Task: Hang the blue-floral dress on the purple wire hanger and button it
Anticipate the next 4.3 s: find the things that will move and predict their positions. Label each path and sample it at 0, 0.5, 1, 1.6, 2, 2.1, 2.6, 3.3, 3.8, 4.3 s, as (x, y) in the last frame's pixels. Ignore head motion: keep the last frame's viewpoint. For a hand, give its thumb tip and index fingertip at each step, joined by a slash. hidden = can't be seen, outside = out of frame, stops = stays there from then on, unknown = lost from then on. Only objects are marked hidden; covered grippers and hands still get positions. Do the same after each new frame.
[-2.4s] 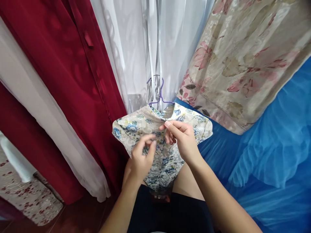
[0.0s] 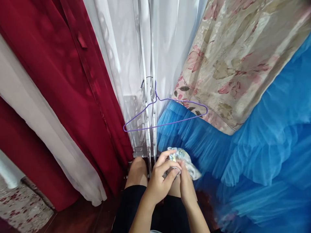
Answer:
blue-floral dress: (183, 163) (172, 180) (168, 194) (152, 147) (153, 150) (152, 151) (153, 152) (155, 159) (163, 153) (157, 148)
purple wire hanger: (161, 112) (161, 112) (161, 112) (161, 112) (161, 112) (161, 112) (161, 112) (159, 112) (154, 108) (153, 108)
left hand: (178, 168)/(183, 170) (167, 183)/(177, 183) (133, 174)/(133, 171) (120, 124)/(120, 125) (118, 123)/(120, 126) (119, 124)/(121, 126) (119, 114)/(125, 112) (132, 114)/(135, 113) (121, 114)/(124, 111) (116, 123)/(120, 125)
right hand: (180, 163)/(173, 162) (183, 208)/(165, 194) (212, 225)/(208, 215) (174, 128)/(173, 117) (174, 123)/(178, 130) (175, 123)/(178, 131) (172, 127)/(176, 135) (190, 139)/(195, 117) (190, 119)/(187, 127) unknown

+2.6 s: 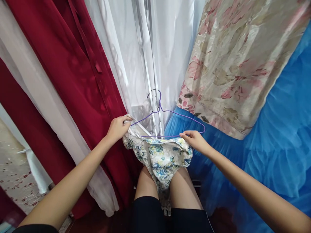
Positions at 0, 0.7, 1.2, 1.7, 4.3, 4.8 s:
blue-floral dress: (161, 159) (163, 166) (171, 160) (165, 155) (151, 158) (156, 160)
purple wire hanger: (162, 120) (164, 121) (159, 118) (159, 117) (152, 122) (152, 122)
left hand: (129, 123)/(134, 122) (140, 124)/(142, 122) (131, 124)/(133, 121) (127, 132)/(129, 134) (148, 172)/(146, 163) (146, 166)/(143, 161)
right hand: (178, 134)/(184, 142) (198, 146)/(201, 123) (195, 125)/(193, 134) unknown

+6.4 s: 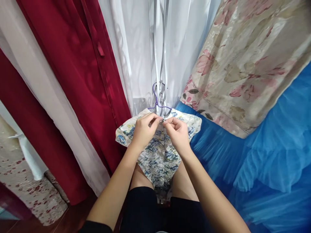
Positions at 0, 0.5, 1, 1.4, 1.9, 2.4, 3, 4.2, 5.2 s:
blue-floral dress: (159, 149) (156, 139) (161, 161) (175, 163) (180, 195) (191, 193) (168, 155) (161, 152) (136, 178)
purple wire hanger: (157, 108) (157, 108) (157, 108) (157, 108) (157, 108) (157, 108) (157, 108) (157, 111) (119, 125)
left hand: (160, 119)/(162, 120) (106, 114)/(108, 122) unknown
right hand: (163, 124)/(165, 127) (157, 145)/(159, 148) (178, 164)/(179, 172) (170, 179)/(162, 164) (180, 189)/(178, 186) (208, 202)/(208, 199) (179, 112)/(178, 112) (202, 122)/(195, 127) (173, 156)/(166, 135)

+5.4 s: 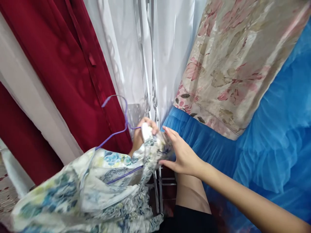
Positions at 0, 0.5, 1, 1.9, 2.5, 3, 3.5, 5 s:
blue-floral dress: (104, 191) (130, 185) (149, 155) (153, 154) (157, 155) (157, 150) (158, 156) (183, 181)
purple wire hanger: (124, 139) (150, 136) (152, 112) (157, 118) stops
left hand: (148, 122)/(146, 128) (172, 126)/(170, 123) (125, 158)/(129, 151) (144, 176)/(140, 165) (129, 173)/(122, 174) (161, 180)/(163, 184) (157, 155)/(159, 150) (183, 167)/(189, 167)
right hand: (162, 161)/(167, 128) (181, 152)/(180, 132) (182, 133)/(180, 113) (155, 168)/(159, 178) (165, 171)/(165, 181) (165, 154)/(162, 161) (161, 127)/(157, 133) unknown

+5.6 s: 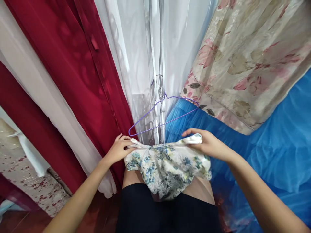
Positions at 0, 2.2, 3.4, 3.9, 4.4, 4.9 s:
blue-floral dress: (166, 165) (164, 146) hidden hidden (148, 148) (149, 145)
purple wire hanger: (165, 111) (162, 105) hidden hidden (156, 107) (156, 107)
left hand: (137, 148)/(138, 146) (121, 124)/(125, 124) unknown
right hand: (187, 144)/(183, 138) (205, 115)/(193, 121) unknown

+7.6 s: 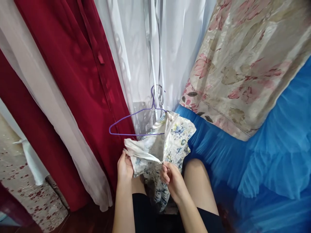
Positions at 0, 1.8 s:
blue-floral dress: (163, 152) (185, 153)
left hand: (126, 148)/(127, 150) (180, 187)/(168, 185)
right hand: (163, 161)/(164, 171) (191, 115)/(191, 115)

